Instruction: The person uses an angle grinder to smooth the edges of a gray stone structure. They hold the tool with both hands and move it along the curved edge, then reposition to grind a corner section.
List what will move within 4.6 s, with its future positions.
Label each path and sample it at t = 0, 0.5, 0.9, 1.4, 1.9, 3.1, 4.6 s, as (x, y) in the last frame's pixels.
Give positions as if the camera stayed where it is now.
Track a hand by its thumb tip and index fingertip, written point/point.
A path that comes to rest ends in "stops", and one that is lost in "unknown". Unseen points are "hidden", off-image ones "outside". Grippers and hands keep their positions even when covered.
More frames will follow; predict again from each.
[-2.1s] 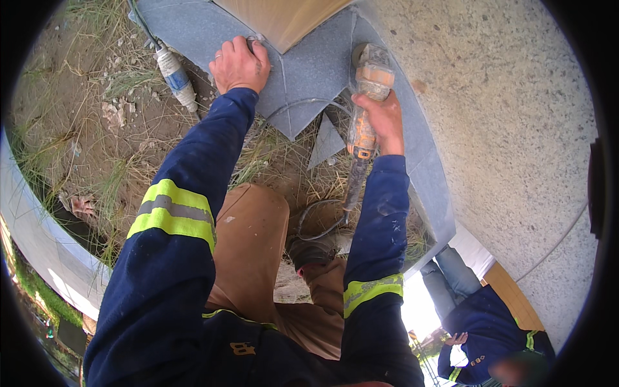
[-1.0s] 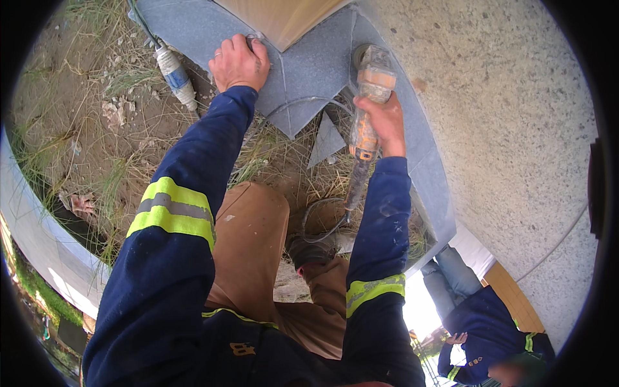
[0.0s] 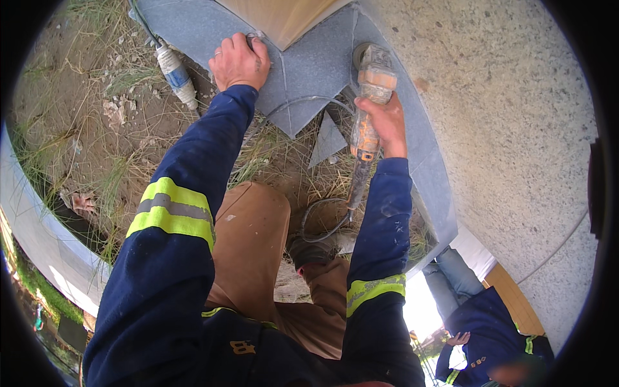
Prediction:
orange and gray angle grinder: (371, 105) (372, 104) (371, 105) (372, 109) (371, 111) (370, 119) (370, 113)
right hand: (359, 99)/(374, 90) (358, 99)/(375, 90) (358, 99)/(374, 90) (359, 104)/(375, 93) (359, 107)/(375, 95) (357, 115)/(374, 105) (359, 108)/(375, 98)

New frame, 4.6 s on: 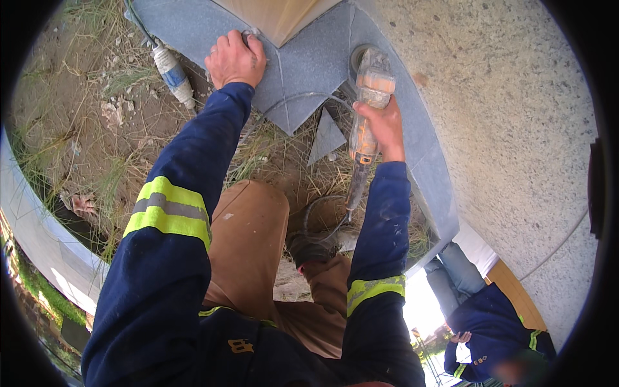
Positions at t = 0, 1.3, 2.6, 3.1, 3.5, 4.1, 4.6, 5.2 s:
orange and gray angle grinder: (369, 109) (374, 85) (370, 334) (388, 342) (385, 342) (382, 325) (379, 323) (410, 379)
crumpled gray-brown rag: (249, 36) (251, 36) (241, 22) (234, 87) (133, 99) hidden hidden (37, 289)
left hand: (253, 37)/(240, 40) (254, 38)/(241, 40) (254, 28)/(235, 14) (235, 89)/(236, 75) (133, 62)/(132, 66) (168, 96)/(164, 95) (175, 99)/(175, 91) (22, 255)/(18, 249)
right hand: (358, 104)/(374, 94) (360, 77)/(375, 70) (389, 337)/(384, 316) (401, 346)/(402, 324) (414, 344)/(414, 324) (401, 326)/(393, 305) (400, 321)/(391, 303) (430, 370)/(431, 356)

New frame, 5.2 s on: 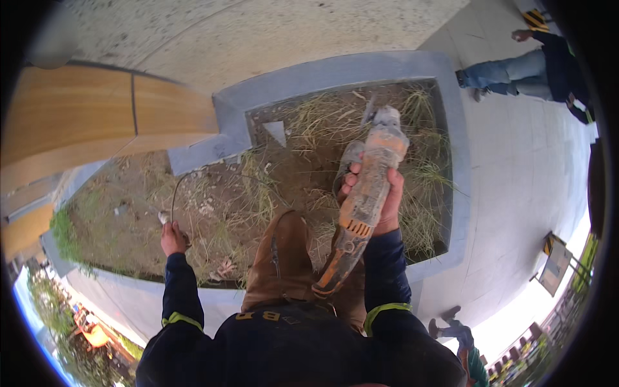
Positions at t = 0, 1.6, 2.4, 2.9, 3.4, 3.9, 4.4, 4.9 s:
orange and gray angle grinder: (369, 189) hidden hidden hidden (571, 271) (541, 198) (546, 195) (552, 201)
crumpled gray-brown rag: (183, 239) hidden hidden (448, 353) (323, 235) (388, 218) hidden hidden
white and blue plug connector with power cord: (164, 218) hidden hidden (447, 274) (351, 191) (399, 180) (403, 215) (386, 225)

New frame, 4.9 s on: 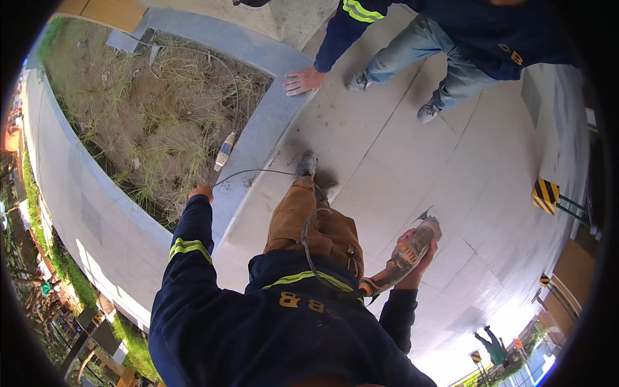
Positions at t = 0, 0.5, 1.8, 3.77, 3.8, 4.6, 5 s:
orange and gray angle grinder: (411, 250) (418, 232) (340, 114) (319, 106) (319, 107) (313, 104) (312, 102)
left hand: (206, 193)/(207, 191) (229, 190)/(224, 185) (332, 131)/(319, 117) (311, 143)/(301, 135) (311, 143)/(301, 135) (306, 140)/(296, 133) (306, 138)/(296, 131)
right hand: (437, 236)/(417, 229) (445, 211)/(421, 207) (350, 107)/(340, 103) (320, 104)/(323, 97) (320, 104)/(323, 97) (312, 102)/(316, 95) (311, 100)/(317, 93)

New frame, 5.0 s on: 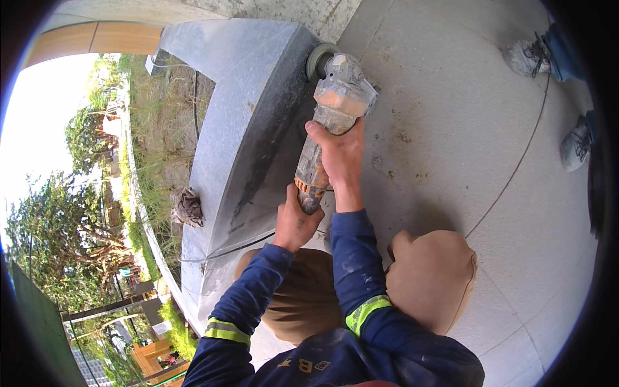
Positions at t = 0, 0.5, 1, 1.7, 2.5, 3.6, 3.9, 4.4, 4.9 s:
orange and gray angle grinder: (329, 128) (324, 123) (334, 124) (331, 120) (325, 117) (345, 134) (336, 127) (332, 125) (338, 134)
right hand: (313, 123)/(338, 106) (306, 120)/(335, 107) (316, 118)/(342, 106) (313, 115)/(340, 103) (307, 113)/(335, 99) (333, 124)/(355, 117) (320, 123)/(345, 110) (312, 123)/(342, 111) (321, 128)/(346, 114)

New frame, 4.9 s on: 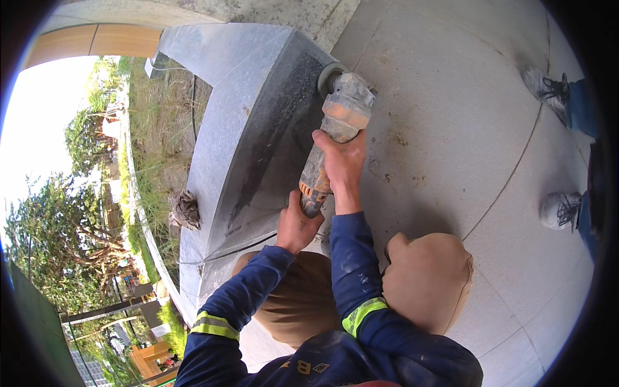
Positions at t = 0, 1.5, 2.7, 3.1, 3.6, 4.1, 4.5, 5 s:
orange and gray angle grinder: (335, 138) (336, 137) (333, 140) (320, 134) (334, 138) (337, 139) (348, 142) (345, 137)
left hand: (319, 213)/(302, 197) (325, 210)/(306, 192) (319, 214)/(302, 197) (317, 211)/(300, 195) (320, 212)/(303, 197) (322, 210)/(305, 196) (331, 207)/(314, 188) (332, 206)/(315, 187)
right hand: (316, 132)/(342, 119) (323, 131)/(346, 119) (316, 135)/(343, 124) (301, 132)/(332, 120) (316, 133)/(342, 125) (319, 133)/(345, 121) (337, 132)/(357, 126) (335, 130)/(357, 124)

